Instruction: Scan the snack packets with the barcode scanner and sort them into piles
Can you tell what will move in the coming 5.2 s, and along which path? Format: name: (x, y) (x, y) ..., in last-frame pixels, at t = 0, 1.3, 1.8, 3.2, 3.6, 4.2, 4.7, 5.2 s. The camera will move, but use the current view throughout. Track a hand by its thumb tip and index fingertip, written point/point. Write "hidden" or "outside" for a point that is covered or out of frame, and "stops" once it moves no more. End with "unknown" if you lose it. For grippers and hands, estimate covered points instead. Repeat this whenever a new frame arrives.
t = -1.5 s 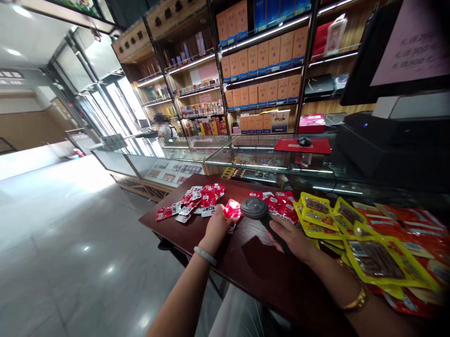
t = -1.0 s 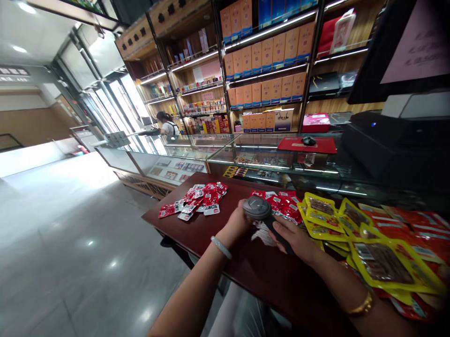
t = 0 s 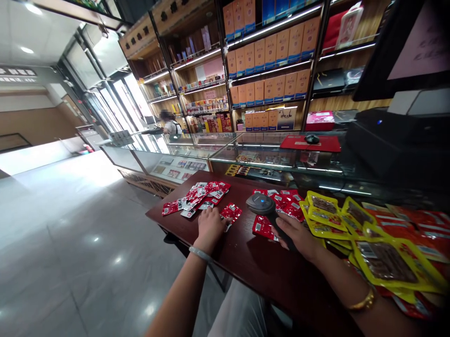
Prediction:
dark handheld barcode scanner: (264, 207) (264, 206) (263, 207) (266, 203) (260, 208) (235, 194) (245, 190) (262, 191)
red and white snack packet: (221, 188) (221, 188) (229, 191) (248, 213) (258, 228) hidden hidden hidden
red and white snack packet: hidden hidden hidden hidden (210, 189) (207, 187) (216, 186) (241, 190)
left hand: (229, 216)/(220, 211) (238, 201)/(234, 190) (240, 209)/(232, 196) (254, 213)/(246, 205) (236, 208)/(235, 198) (210, 195)/(204, 190) (215, 192)/(212, 186) (242, 199)/(239, 195)
right hand: (275, 218)/(271, 221) (275, 219)/(274, 226) (274, 219)/(272, 224) (278, 215)/(273, 221) (271, 221)/(269, 230) (240, 201)/(244, 213) (251, 201)/(251, 208) (271, 203)/(269, 212)

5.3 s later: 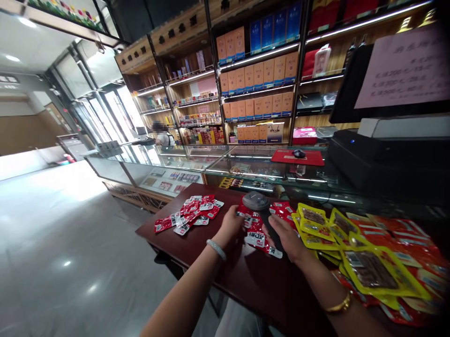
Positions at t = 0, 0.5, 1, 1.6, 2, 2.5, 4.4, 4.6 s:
dark handheld barcode scanner: (259, 205) (249, 217) (248, 218) (251, 215) (254, 213) stops
red and white snack packet: (214, 208) (217, 206) (225, 216) (225, 212) (232, 208) hidden hidden hidden
left hand: (246, 215)/(245, 209) (232, 221)/(222, 208) (227, 217)/(231, 212) (226, 219)/(221, 213) (229, 213)/(225, 211) unknown
right hand: (269, 216)/(267, 226) (257, 226)/(254, 233) (257, 227)/(255, 234) (259, 225)/(256, 232) (261, 224)/(258, 232) stops

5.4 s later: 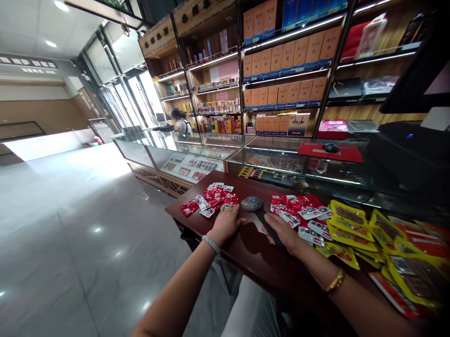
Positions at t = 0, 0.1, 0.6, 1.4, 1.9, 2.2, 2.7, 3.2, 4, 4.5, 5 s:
dark handheld barcode scanner: (255, 207) (254, 205) (263, 203) (266, 201) (266, 201) (271, 198) (255, 210) (257, 210) (262, 204) stops
red and white snack packet: (231, 199) (232, 199) (246, 207) (246, 200) (260, 208) hidden hidden hidden hidden hidden hidden
red and white snack packet: hidden hidden hidden hidden hidden hidden hidden (232, 209) (236, 203) (258, 193) hidden
left hand: (245, 218)/(240, 204) (243, 216)/(234, 200) (243, 212)/(232, 208) (243, 207)/(235, 204) (253, 207)/(251, 201) (276, 213)/(275, 215) (219, 207)/(212, 197) (233, 220)/(231, 210) (233, 207)/(226, 203) (254, 203)/(251, 200) (241, 208)/(237, 204)
right hand: (264, 213)/(265, 224) (264, 211)/(265, 222) (271, 212)/(270, 222) (274, 212)/(270, 221) (275, 211)/(270, 217) (279, 208)/(276, 218) (264, 219)/(262, 227) (266, 221)/(266, 230) (272, 216)/(270, 224) stops

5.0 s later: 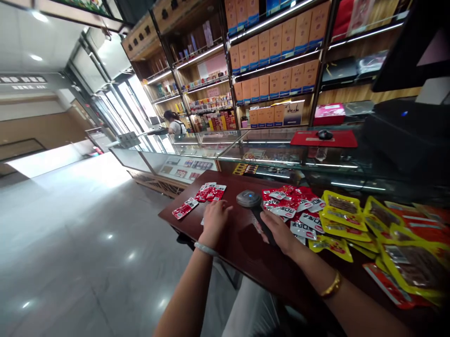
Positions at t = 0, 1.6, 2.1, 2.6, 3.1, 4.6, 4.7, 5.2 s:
dark handheld barcode scanner: (252, 202) (253, 201) (251, 202) (253, 201) (252, 202) (243, 206) (246, 204) (251, 202)
red and white snack packet: hidden hidden (225, 197) (232, 199) (232, 199) (227, 199) (229, 199) (231, 189)
right hand: (260, 212)/(259, 221) (262, 212)/(260, 219) (261, 213)/(259, 222) (261, 212)/(259, 221) (260, 213)/(258, 221) (250, 214)/(252, 224) (253, 213)/(255, 223) (260, 213)/(259, 224)

